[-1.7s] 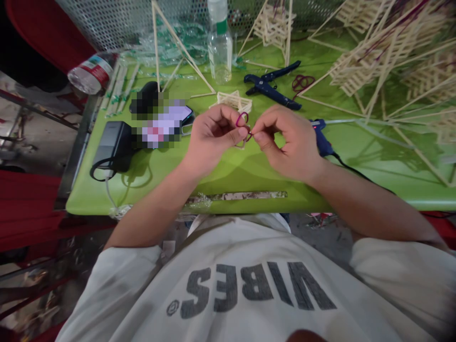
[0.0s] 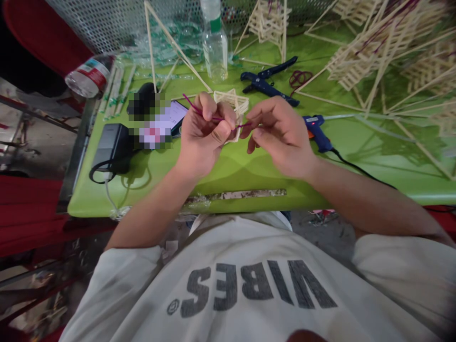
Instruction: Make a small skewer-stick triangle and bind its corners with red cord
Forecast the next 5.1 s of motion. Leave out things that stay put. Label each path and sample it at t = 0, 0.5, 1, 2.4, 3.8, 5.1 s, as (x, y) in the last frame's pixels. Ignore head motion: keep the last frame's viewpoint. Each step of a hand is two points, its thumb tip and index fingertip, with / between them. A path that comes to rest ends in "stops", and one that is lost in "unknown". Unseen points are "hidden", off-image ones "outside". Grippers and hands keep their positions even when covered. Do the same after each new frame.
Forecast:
small skewer-stick triangle: (235, 131) (242, 137) (248, 125) (250, 124) (254, 118) (242, 133)
red cord: (212, 118) (212, 124) (216, 125) (216, 125) (217, 128) (254, 126)
left hand: (236, 111)/(209, 122) (247, 133)/(216, 133) (241, 133)/(214, 133) (238, 138)/(207, 133) (235, 133)/(207, 131) (248, 133)/(241, 139)
right hand: (250, 133)/(249, 125) (233, 154)/(247, 123) (238, 146)/(257, 112) (245, 146)/(262, 130) (252, 133)/(267, 121) (247, 132)/(252, 137)

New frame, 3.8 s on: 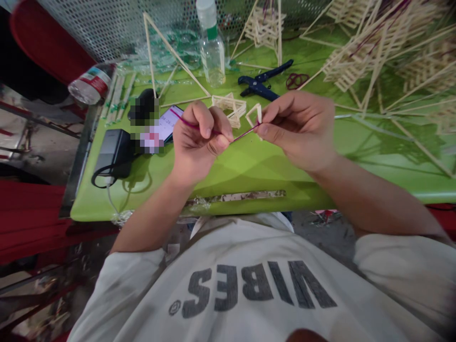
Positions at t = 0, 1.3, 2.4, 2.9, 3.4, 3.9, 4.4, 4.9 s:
small skewer-stick triangle: (249, 122) (240, 136) (218, 107) (216, 108) (217, 108) (218, 108) (218, 105) (213, 104)
red cord: (214, 132) (251, 129) (239, 121) (239, 120) (238, 120) (236, 114) (238, 119) (235, 116)
left hand: (231, 137)/(205, 135) (245, 136)/(238, 142) (205, 110)/(207, 110) (202, 108)/(202, 110) (201, 105)/(202, 109) (208, 113)/(213, 107) (206, 109)/(206, 103) (204, 103)/(204, 101)
right hand: (248, 136)/(263, 124) (244, 135)/(250, 140) (225, 102)/(232, 102) (222, 99)/(230, 100) (222, 98)/(233, 103) (236, 95)/(243, 103) (224, 102)/(233, 101) unknown

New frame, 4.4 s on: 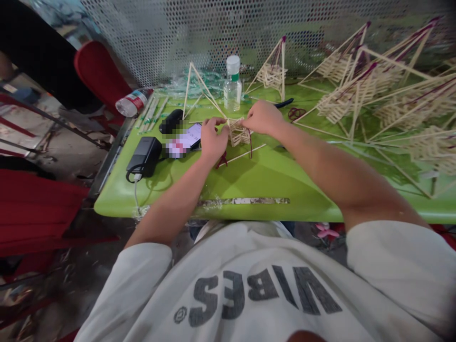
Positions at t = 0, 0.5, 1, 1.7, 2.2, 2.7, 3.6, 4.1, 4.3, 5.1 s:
small skewer-stick triangle: (234, 125) (231, 124) (251, 137) (258, 146) (253, 143) (255, 146) (250, 148) (253, 157) stops
red cord: (249, 137) (248, 134) (258, 139) (266, 147) (265, 146) (266, 150) (261, 157) (265, 153) stops
left hand: (224, 127)/(225, 123) (224, 123)/(224, 121) (258, 142)/(255, 139) (263, 148)/(267, 145) (266, 150)/(261, 149) (271, 159)/(263, 155) (270, 161)/(258, 156) (265, 158)/(256, 155) (265, 156)/(257, 151) (266, 164)/(260, 157)

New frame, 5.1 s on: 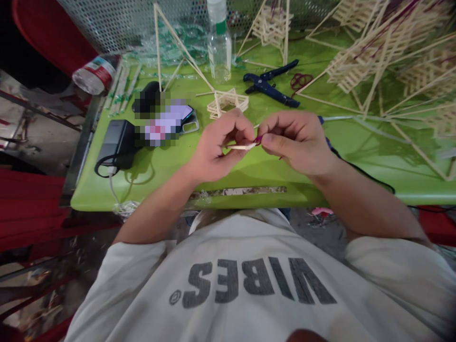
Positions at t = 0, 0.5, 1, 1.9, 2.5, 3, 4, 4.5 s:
small skewer-stick triangle: (244, 145) (244, 136) (247, 140) (249, 134) (242, 127) (242, 131) (250, 137) (248, 136)
red cord: (259, 140) (261, 143) (256, 139) (255, 136) (250, 132) (252, 133) (259, 134) (260, 132)
left hand: (258, 153)/(250, 144) (260, 157)/(252, 127) (262, 157)/(257, 135) (254, 138)/(258, 127) (248, 127)/(248, 119) (252, 132)/(251, 125) (260, 139)/(260, 132) (257, 138)/(253, 127)
right hand: (257, 141)/(259, 146) (258, 142)/(261, 148) (249, 143)/(259, 147) (253, 137)/(261, 147) (250, 140)/(255, 142) (240, 148)/(258, 139) (259, 138)/(259, 139) (270, 129)/(269, 136)

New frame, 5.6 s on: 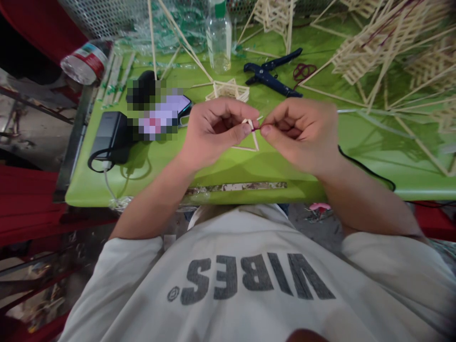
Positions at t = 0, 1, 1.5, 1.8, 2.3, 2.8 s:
small skewer-stick triangle: (249, 127) (251, 125) (252, 123) (252, 121) (256, 113) (257, 112)
red cord: (257, 126) (255, 125) (257, 123) (258, 122) (267, 115) (267, 116)
left hand: (260, 125)/(251, 118) (257, 114)/(255, 114) (260, 118)/(255, 112) (258, 115)/(251, 110) (255, 126)/(253, 127) (255, 126)/(257, 121)
right hand: (249, 132)/(264, 135) (247, 128)/(255, 134) (249, 124)/(257, 131) (250, 123)/(260, 131) (259, 113)/(271, 125) (256, 115)/(273, 127)

